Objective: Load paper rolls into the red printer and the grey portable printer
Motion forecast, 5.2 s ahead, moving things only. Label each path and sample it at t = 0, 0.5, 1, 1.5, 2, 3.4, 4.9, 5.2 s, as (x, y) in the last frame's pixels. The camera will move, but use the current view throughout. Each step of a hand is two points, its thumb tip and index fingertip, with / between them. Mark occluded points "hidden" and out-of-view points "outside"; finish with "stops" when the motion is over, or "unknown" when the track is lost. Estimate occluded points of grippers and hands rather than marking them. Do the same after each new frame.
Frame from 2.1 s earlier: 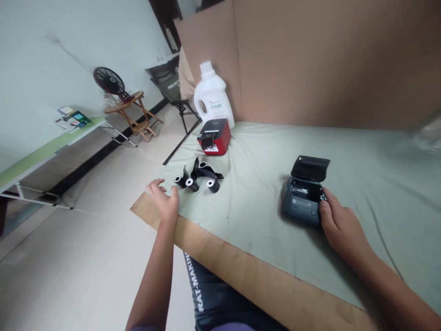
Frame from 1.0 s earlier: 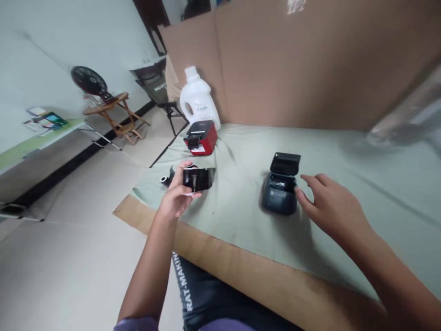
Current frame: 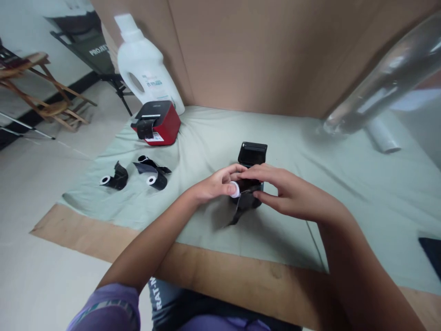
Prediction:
grey portable printer: (249, 188) (249, 188) (249, 188) (247, 186) (244, 187) (239, 188) (244, 181) (245, 181)
black paper roll with white core: (243, 188) (253, 173) (248, 176) (249, 178) hidden hidden hidden hidden
left hand: (240, 188)/(250, 174) (246, 208)/(243, 181) (248, 203)/(236, 174) (244, 211)/(254, 210) (237, 219)/(249, 222) (236, 220)/(248, 224) (240, 179)/(244, 163) (240, 179)/(243, 162)
right hand: (258, 193)/(232, 181) (261, 176)/(249, 170) (257, 174)/(249, 157) (257, 158)/(252, 150) (253, 174)/(252, 158) (242, 176)/(244, 163) (258, 182)/(260, 155) (259, 183)/(258, 159)

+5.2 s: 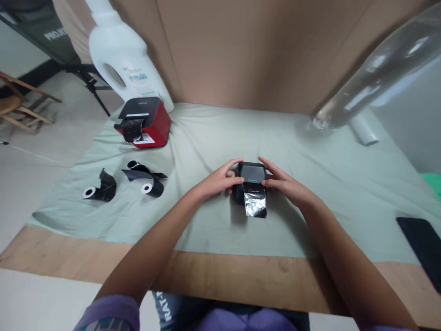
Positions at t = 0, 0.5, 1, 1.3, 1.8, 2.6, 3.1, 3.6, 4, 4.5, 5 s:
grey portable printer: (251, 181) (250, 182) (247, 183) (246, 180) (354, 154) stops
red printer with black lid: (145, 122) (145, 122) (145, 122) (145, 122) (145, 122) (145, 122) (151, 125) (240, 147) (253, 172) stops
left hand: (244, 180)/(244, 161) (244, 179)/(241, 162) (237, 171)/(238, 159) (233, 170)/(235, 157) (234, 173)/(238, 163) unknown
right hand: (263, 181)/(259, 157) (262, 181)/(256, 161) (249, 180)/(250, 163) (233, 181)/(244, 164) (342, 151)/(359, 137) (231, 148)/(233, 130) (151, 139)/(168, 117) unknown

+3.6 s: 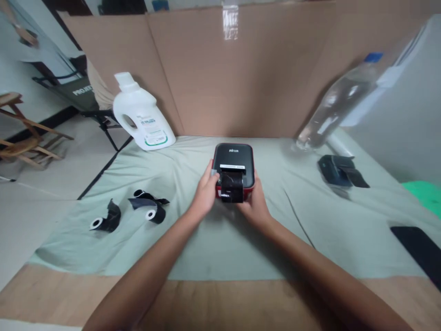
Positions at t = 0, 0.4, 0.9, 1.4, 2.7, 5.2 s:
red printer with black lid: (234, 172) (247, 193) (247, 194) (246, 193) (245, 187) (241, 185)
left hand: (217, 173)/(218, 160) (230, 197)/(226, 177) (230, 196)/(226, 180) (228, 198)/(224, 187) (233, 207)/(240, 204) (227, 196)/(225, 186)

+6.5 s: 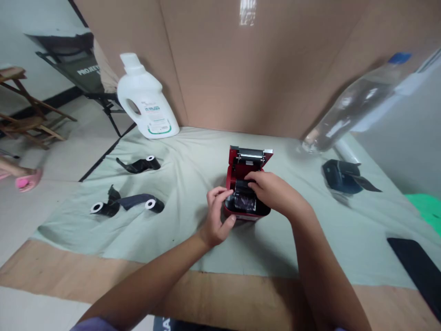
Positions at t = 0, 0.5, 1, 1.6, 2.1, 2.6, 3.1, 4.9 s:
black paper roll with long tail: (149, 164) (149, 164) (149, 164) (149, 164) (145, 166) (114, 219) (119, 219) (119, 219)
left hand: (234, 214)/(232, 192) (237, 213)/(244, 205) (238, 215)/(250, 212) (198, 170)/(199, 163) (147, 167)/(149, 162) (121, 212)/(114, 214) (211, 190)/(210, 187) (229, 180)/(225, 186)
right hand: (253, 183)/(245, 184) (250, 185)/(246, 188) (265, 169)/(263, 173) (263, 188)/(265, 169) (263, 187)/(265, 169) (263, 187)/(265, 169) (263, 187)/(265, 169) (270, 184)/(263, 167)

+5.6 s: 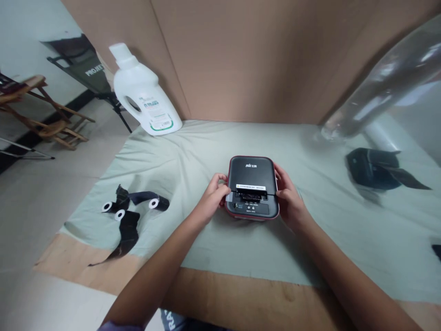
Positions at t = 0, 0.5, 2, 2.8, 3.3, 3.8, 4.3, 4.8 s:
grey portable printer: (371, 169) (371, 169) (371, 169) (371, 169) (371, 169) (373, 166) (312, 173) (254, 180)
red printer with black lid: (252, 188) (252, 189) (157, 145) stops
left hand: (230, 190)/(228, 183) (234, 189)/(228, 185) (139, 145)/(145, 142) (252, 230)/(258, 211) (260, 244)/(268, 220) (261, 254)/(267, 225) (256, 271)/(270, 244) (256, 268)/(265, 250)
right hand: (273, 193)/(269, 163) (272, 193)/(269, 164) (152, 159)/(157, 139) (348, 220)/(348, 216) (368, 199)/(393, 192) (351, 172)/(374, 180) unknown

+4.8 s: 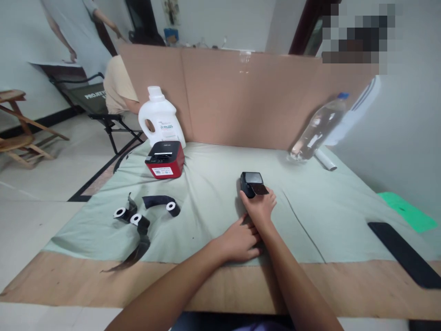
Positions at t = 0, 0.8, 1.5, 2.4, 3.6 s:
left hand: (264, 251)/(269, 238) (236, 191)/(241, 180) (236, 193)/(242, 182) (237, 193)/(242, 183) (235, 194)/(242, 186)
right hand: (243, 192)/(260, 187) (254, 204)/(263, 170) (252, 203)/(257, 175) (255, 207)/(258, 177) (254, 206)/(256, 178)

